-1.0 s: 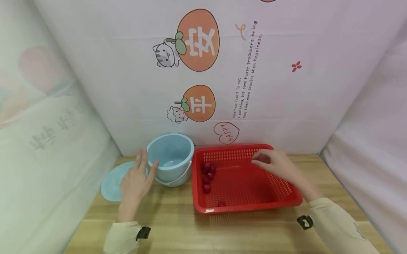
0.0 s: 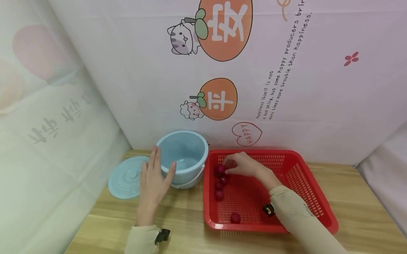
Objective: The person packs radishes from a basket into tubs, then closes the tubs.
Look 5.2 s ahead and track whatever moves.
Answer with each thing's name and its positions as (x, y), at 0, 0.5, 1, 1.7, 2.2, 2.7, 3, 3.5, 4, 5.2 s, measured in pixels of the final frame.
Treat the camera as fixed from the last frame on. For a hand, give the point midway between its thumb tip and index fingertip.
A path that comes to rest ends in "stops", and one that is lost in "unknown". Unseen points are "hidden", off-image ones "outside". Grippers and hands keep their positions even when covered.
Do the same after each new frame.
small red radish: (221, 170) (223, 171) (221, 160) (219, 145) (199, 144) (196, 145) (193, 146) (191, 150) (189, 151) hidden
right hand: (228, 169) (221, 176) (220, 162) (221, 144) (202, 144) (197, 146) (195, 148) (191, 152) stops

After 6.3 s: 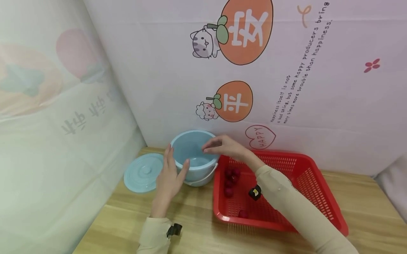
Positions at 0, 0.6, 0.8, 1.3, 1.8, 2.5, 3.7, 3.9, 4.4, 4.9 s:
right hand: (208, 151) (208, 151) (209, 150) (210, 151) (220, 154) (238, 155) (236, 174) (236, 174) (241, 178) (240, 178)

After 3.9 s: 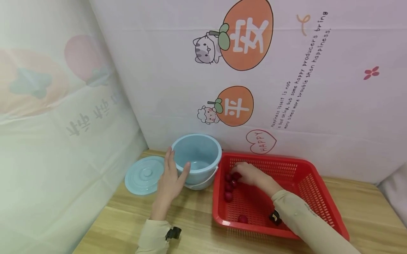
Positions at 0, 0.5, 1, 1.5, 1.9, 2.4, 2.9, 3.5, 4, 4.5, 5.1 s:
small red radish: (237, 176) (238, 178) (238, 178) (238, 175) (234, 166) (237, 155) (236, 149) (219, 150) (211, 147) (208, 147) (205, 151)
right hand: (237, 178) (241, 182) (241, 182) (240, 177) (236, 168) (239, 156) (238, 149) (222, 151) (213, 148) (210, 148) (206, 153)

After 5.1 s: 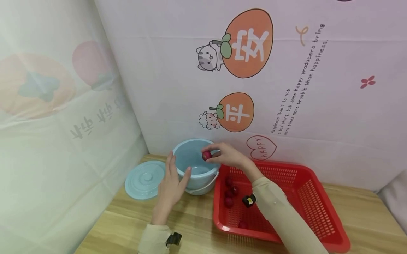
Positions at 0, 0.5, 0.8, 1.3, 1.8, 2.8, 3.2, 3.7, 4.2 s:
right hand: (208, 157) (207, 160) (207, 160) (206, 161) (207, 159) (220, 158) (236, 159) (239, 167) (235, 182)

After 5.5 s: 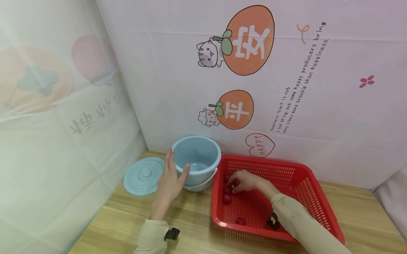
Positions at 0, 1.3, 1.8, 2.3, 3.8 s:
small red radish: (233, 186) (233, 155) (228, 148) (208, 150) (202, 155)
right hand: (234, 189) (236, 155) (231, 148) (212, 150) (204, 156)

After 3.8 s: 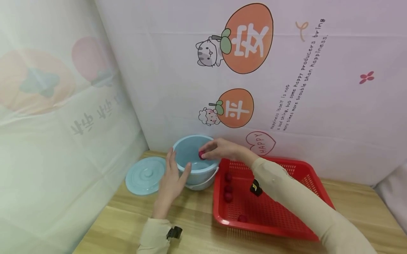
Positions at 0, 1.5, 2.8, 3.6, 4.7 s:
right hand: (205, 155) (206, 150) (213, 150) (234, 154) (232, 189)

